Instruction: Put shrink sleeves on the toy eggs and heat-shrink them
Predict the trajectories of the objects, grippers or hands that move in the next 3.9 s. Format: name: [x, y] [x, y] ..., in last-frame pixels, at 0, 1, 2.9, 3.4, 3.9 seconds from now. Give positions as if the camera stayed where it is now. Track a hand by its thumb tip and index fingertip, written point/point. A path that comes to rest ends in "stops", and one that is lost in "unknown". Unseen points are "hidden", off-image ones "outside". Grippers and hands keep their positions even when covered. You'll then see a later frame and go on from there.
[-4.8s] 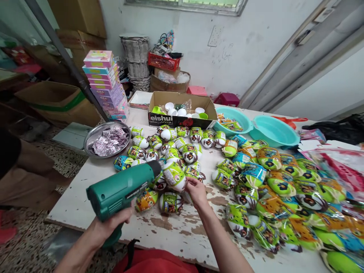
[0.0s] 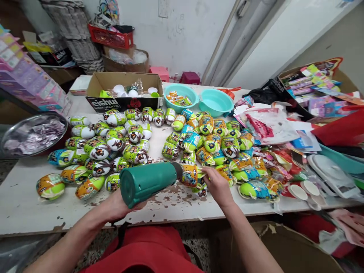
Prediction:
green heat gun: hidden [95, 198] hidden hidden [71, 216]
orange-sleeved toy egg: [191, 175] [151, 168] [126, 135] stops
blue-sleeved toy egg: [192, 141] [192, 141] hidden [149, 155] [144, 165]
right hand: [205, 174]/[200, 170] [154, 175]/[157, 169] unknown

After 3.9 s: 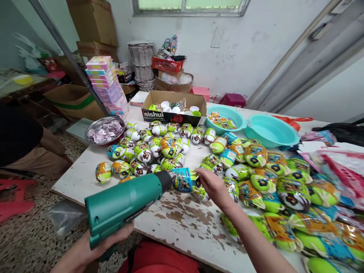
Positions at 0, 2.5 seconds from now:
green heat gun: [125, 205] [134, 138]
left hand: [130, 227]/[130, 222] [146, 150]/[146, 151]
right hand: [200, 176]/[194, 172] [189, 130]/[189, 128]

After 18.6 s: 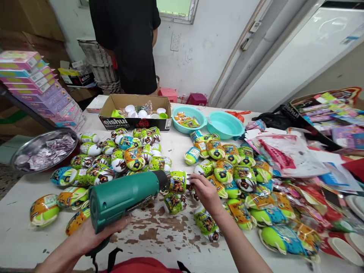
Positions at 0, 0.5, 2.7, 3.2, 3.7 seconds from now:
green heat gun: [125, 197] [95, 221] hidden hidden [107, 198]
green-sleeved toy egg: [176, 181] [164, 185] [158, 169] hidden hidden
green-sleeved toy egg: hidden hidden [170, 134] [169, 165] [165, 179]
left hand: [126, 219]/[127, 215] [95, 249]/[100, 246] unknown
right hand: [195, 183]/[188, 183] [178, 184]/[173, 185] [178, 137]/[179, 135] [179, 168]/[180, 164] [182, 172]/[178, 167]

